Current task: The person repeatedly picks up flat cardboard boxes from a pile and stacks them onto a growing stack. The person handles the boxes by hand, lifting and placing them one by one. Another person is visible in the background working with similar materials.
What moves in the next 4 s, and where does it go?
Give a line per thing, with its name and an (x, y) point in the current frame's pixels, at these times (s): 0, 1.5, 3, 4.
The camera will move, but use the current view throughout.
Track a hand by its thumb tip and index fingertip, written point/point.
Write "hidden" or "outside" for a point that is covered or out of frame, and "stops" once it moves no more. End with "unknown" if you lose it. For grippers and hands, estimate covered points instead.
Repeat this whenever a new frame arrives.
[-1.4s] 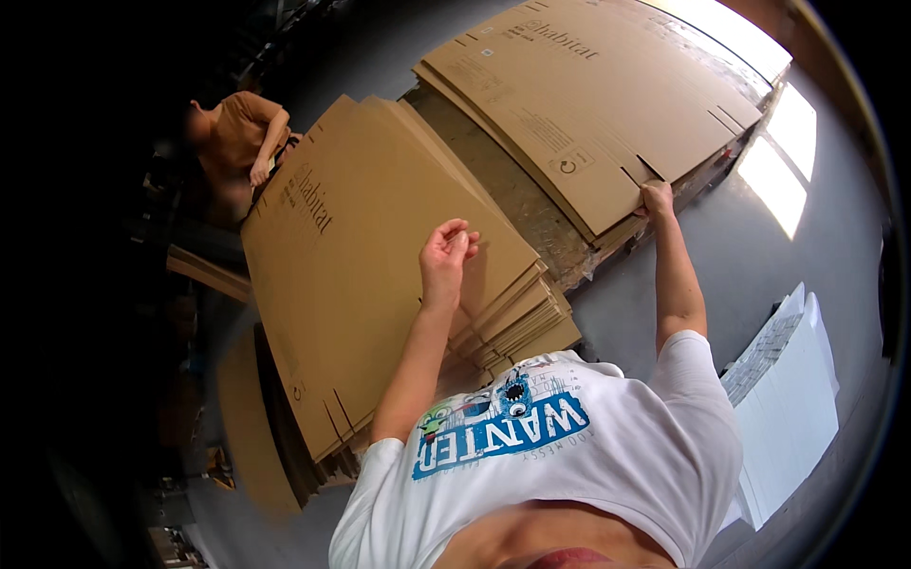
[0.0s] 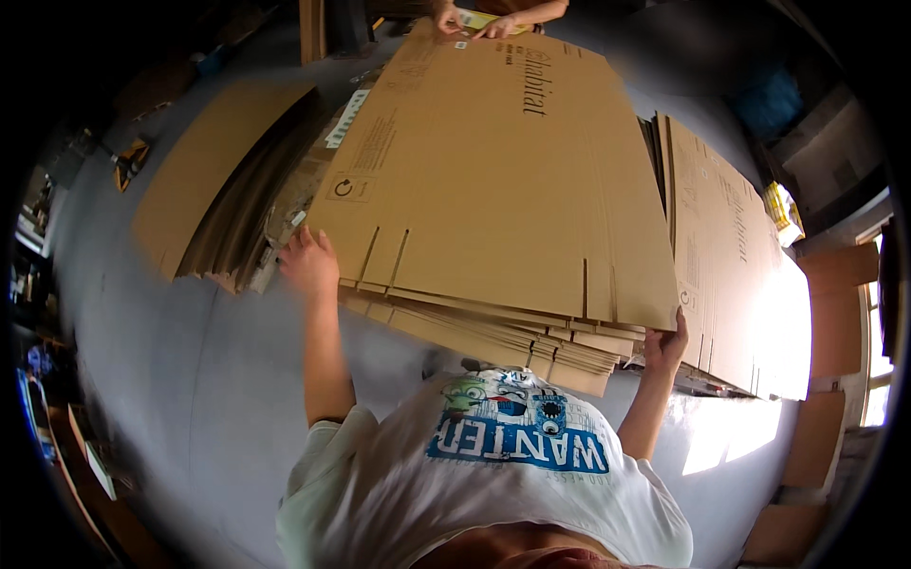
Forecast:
flat brown habitat cardboard box: (491, 178) (568, 193) (719, 256) (719, 256)
flat brown habitat cardboard box: hidden hidden (505, 181) (476, 175)
left hand: (321, 235)/(304, 227) (312, 204)/(317, 207) (308, 235)/(289, 237) (303, 215)/(290, 223)
right hand: (681, 312)/(674, 301) (694, 280)/(680, 268) (662, 317)/(667, 316) (649, 301)/(644, 303)

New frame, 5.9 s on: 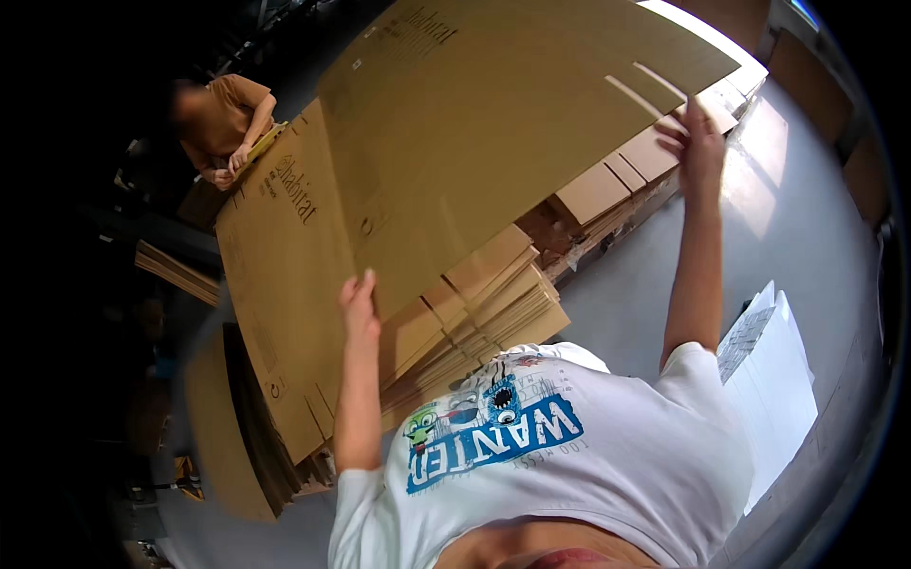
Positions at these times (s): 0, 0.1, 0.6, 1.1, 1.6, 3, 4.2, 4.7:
flat brown habitat cardboard box: (491, 121) (506, 112) (572, 97) (552, 91) (552, 91) (552, 91) hidden hidden
flat brown habitat cardboard box: (292, 284) (292, 284) (292, 284) (346, 272) (282, 306) (357, 237) (615, 69) hidden
left hand: (353, 310)/(355, 310) (392, 250)/(394, 247) (519, 219)/(525, 211) (295, 422)/(284, 434) (298, 420)/(283, 434) (278, 422)/(277, 434) (506, 182)/(517, 198) (519, 172)/(529, 184)
right hand: (697, 94)/(680, 91) (668, 108)/(656, 106) (600, 177)/(605, 182) (560, 207)/(566, 202) (499, 213)/(510, 201) (463, 177)/(460, 176) (707, 106)/(718, 103) (699, 96)/(706, 94)

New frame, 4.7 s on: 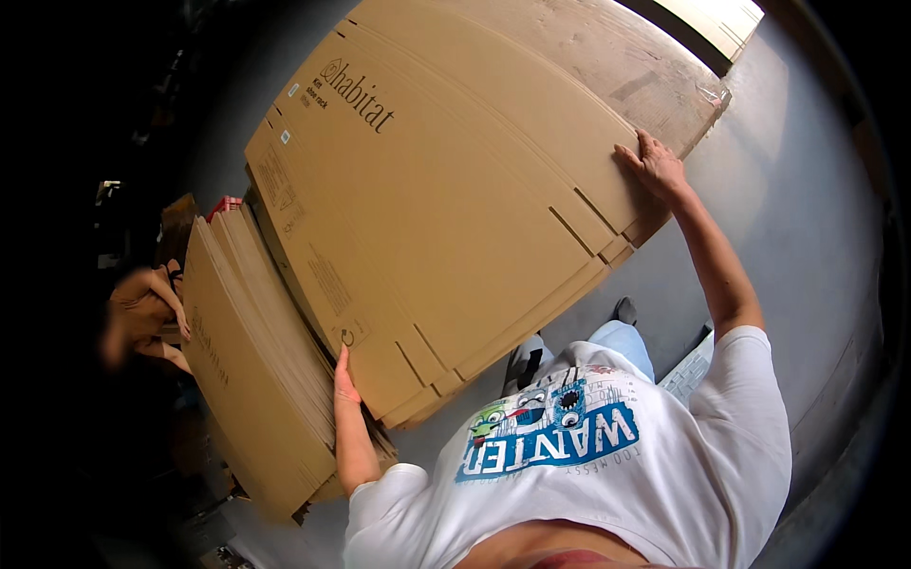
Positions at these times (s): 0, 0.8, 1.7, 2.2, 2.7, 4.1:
bundle of flat cardboard boxes: (441, 199) (276, 173) hidden hidden outside hidden
right hand: (620, 151)/(643, 131) (621, 115)/(623, 104) unknown

